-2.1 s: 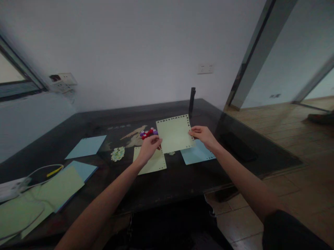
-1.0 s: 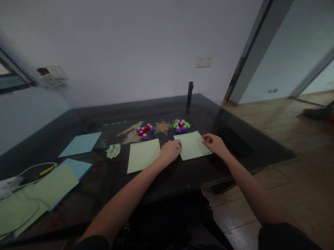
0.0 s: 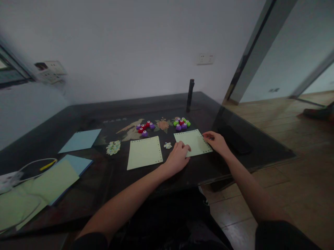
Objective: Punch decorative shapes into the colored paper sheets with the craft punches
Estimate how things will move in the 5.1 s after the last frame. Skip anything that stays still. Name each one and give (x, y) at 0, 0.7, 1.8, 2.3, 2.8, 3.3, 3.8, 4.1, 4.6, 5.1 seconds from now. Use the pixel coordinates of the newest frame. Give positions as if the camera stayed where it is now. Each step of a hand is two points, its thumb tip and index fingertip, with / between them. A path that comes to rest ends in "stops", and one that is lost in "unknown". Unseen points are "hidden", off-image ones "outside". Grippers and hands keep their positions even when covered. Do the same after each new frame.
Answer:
light green punched paper sheet: (145, 152) (145, 152) (143, 152) (142, 150) (143, 140) (143, 131) (145, 130) (159, 117) (173, 112) (176, 112)
left hand: (188, 158)/(191, 151) (139, 144)/(139, 139) (143, 148)/(140, 139) (138, 143)/(137, 136) (136, 136)/(132, 129) (139, 138)/(139, 139) (139, 137)/(140, 140) (140, 138)/(141, 141) (146, 127)/(147, 124) (154, 127)/(151, 124)
right hand: (204, 138)/(203, 136) (167, 138)/(165, 136) (154, 142)/(154, 136) (155, 141)/(155, 136) (156, 138)/(155, 136) (157, 132)/(157, 129) (159, 134)/(165, 135) (170, 126)/(172, 127) (178, 126)/(179, 124) (178, 125)/(178, 124)

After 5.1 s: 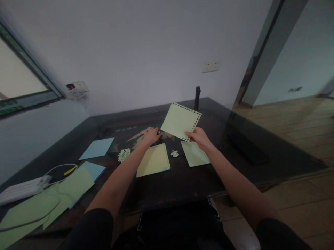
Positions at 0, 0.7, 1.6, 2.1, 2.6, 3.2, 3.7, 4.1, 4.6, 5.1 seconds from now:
light green punched paper sheet: (181, 122) (180, 121) (180, 120) (177, 121) (177, 122) (177, 121) (177, 122) (178, 122) (176, 122) (173, 126)
red craft punch: (155, 134) (157, 134) (159, 131) (168, 143) (170, 147) stops
left hand: (162, 134)/(159, 132) (156, 135)/(160, 132) (162, 133)/(162, 129) (169, 144)/(169, 139) (171, 145)/(171, 142) (172, 145)/(172, 142) (172, 145)/(172, 142) (172, 145)/(172, 142) (172, 146)/(172, 143) (172, 145)/(172, 146)
right hand: (184, 133)/(185, 132) (184, 133)/(184, 132) (183, 132)/(184, 131) (177, 137)/(178, 134) (176, 138)/(178, 136) (177, 138)/(178, 136) (177, 138)/(178, 137) (177, 138)/(178, 136) (177, 139)/(178, 137) (174, 142)/(175, 141)

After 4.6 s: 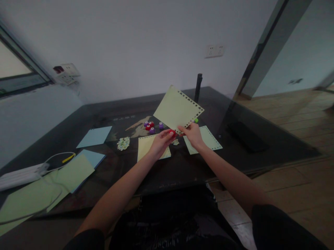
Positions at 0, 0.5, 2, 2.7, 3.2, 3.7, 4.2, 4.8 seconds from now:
right hand: (178, 127)/(178, 126) (175, 131)/(175, 129) stops

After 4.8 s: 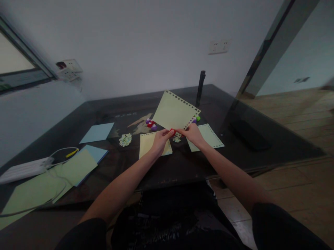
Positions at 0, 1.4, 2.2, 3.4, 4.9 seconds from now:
light green punched paper sheet: (175, 112) (177, 111) (182, 108) (181, 107) (220, 104)
red craft punch: (172, 131) (175, 132) (175, 139) (172, 136) (179, 115)
left hand: (175, 131)/(175, 131) (178, 133)/(178, 132) (177, 145)/(180, 135) (174, 142)/(176, 133) (181, 119)/(180, 117)
right hand: (176, 130)/(176, 128) (179, 128)/(179, 127) (181, 125)/(182, 126) (180, 123)/(180, 124) (219, 120)/(219, 119)

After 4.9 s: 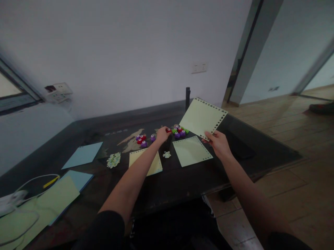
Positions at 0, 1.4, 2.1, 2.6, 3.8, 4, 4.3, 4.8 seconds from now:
light green punched paper sheet: (202, 118) (186, 140) (190, 152) (189, 152) (180, 155) stops
left hand: (171, 133)/(170, 131) (174, 144)/(172, 140) (180, 157)/(182, 157) (179, 156)/(181, 156) (158, 150)/(160, 149) (140, 150)/(143, 150) (137, 153)/(138, 148) (140, 158)/(139, 151)
right hand: (204, 133)/(204, 132) (200, 140)/(200, 137) (205, 147)/(204, 143) (204, 148)/(202, 146) (195, 145)/(193, 145) (177, 146)/(176, 146) (155, 148)/(156, 146) (152, 153)/(154, 148)

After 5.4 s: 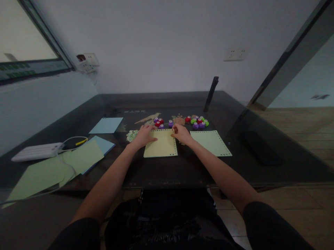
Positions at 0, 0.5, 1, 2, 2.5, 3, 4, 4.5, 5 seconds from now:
yellow punched paper sheet: (161, 143) (160, 143) (168, 132) (167, 130) (149, 115) (146, 113) (163, 118) (168, 119) (169, 120)
purple craft punch: (171, 123) (171, 123) (171, 123) (171, 123) (171, 123) (170, 124) (185, 131) stops
left hand: (156, 139)/(156, 130) (156, 133)/(154, 126) (156, 128)/(158, 127) (160, 138)/(163, 134) (150, 125)/(150, 123) (151, 124)/(151, 123) (166, 132)/(163, 126) stops
right hand: (173, 135)/(172, 131) (171, 132)/(173, 130) (178, 120)/(181, 119) (177, 123)/(178, 123) (177, 121)/(177, 123) (167, 124)/(171, 124) (187, 130)/(185, 128) (189, 129)/(190, 127) (188, 130)/(189, 127)

